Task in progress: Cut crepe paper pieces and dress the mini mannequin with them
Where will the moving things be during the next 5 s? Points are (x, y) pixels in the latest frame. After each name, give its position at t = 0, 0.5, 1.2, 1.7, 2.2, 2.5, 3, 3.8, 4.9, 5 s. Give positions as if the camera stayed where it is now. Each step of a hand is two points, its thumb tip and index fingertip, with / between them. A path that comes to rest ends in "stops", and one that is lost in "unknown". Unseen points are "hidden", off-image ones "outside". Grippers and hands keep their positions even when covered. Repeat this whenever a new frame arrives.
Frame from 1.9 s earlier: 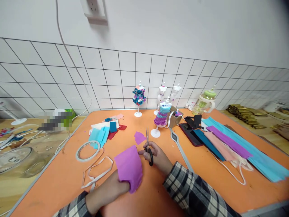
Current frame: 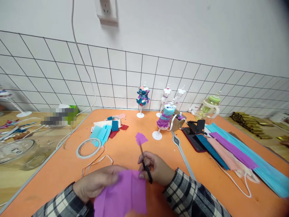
purple crepe paper sheet: (123, 194) (140, 144) (128, 158) (111, 147) (113, 147) (115, 148) stops
black-handled scissors: (144, 164) (148, 153) (145, 154) (139, 172) (140, 176) (140, 176) (138, 175) stops
left hand: (118, 175)/(129, 179) (124, 158)/(140, 163) (137, 164)/(140, 160) (120, 149)/(119, 140) (123, 153)/(119, 148) (125, 154)/(121, 152) (127, 156)/(123, 147) (126, 155)/(121, 149) (126, 154)/(122, 152) unknown
right hand: (137, 180)/(140, 164) (147, 158)/(146, 151) (140, 162)/(142, 152) (134, 183)/(134, 177) (134, 190)/(134, 181) (134, 191)/(136, 180) (134, 189)/(136, 182) (132, 190)/(136, 184) stops

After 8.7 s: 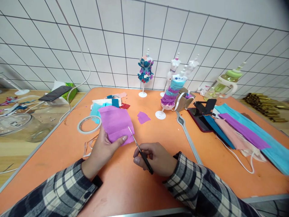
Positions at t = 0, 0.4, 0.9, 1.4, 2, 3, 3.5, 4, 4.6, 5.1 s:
purple crepe paper sheet: (116, 124) (117, 124) (117, 124) (116, 123) (116, 124) (115, 124) (115, 124) (116, 123) (121, 129) (118, 125)
left hand: (129, 135)/(118, 121) (129, 135)/(118, 120) (127, 133)/(118, 118) (127, 130)/(119, 119) (127, 131)/(117, 119) (127, 131)/(118, 119) (126, 130)/(116, 119) (129, 132)/(115, 117) (119, 125)/(123, 122) (127, 130)/(118, 119)

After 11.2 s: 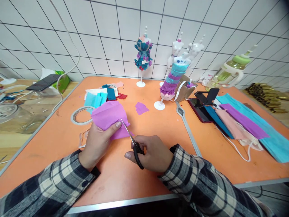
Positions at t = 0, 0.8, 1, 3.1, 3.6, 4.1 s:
purple crepe paper sheet: (110, 118) (110, 119) (110, 119) hidden hidden (116, 121)

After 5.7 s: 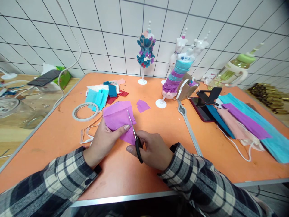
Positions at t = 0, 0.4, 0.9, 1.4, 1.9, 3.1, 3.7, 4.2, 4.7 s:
purple crepe paper sheet: (120, 119) (121, 119) (121, 120) (122, 121) (123, 121) stops

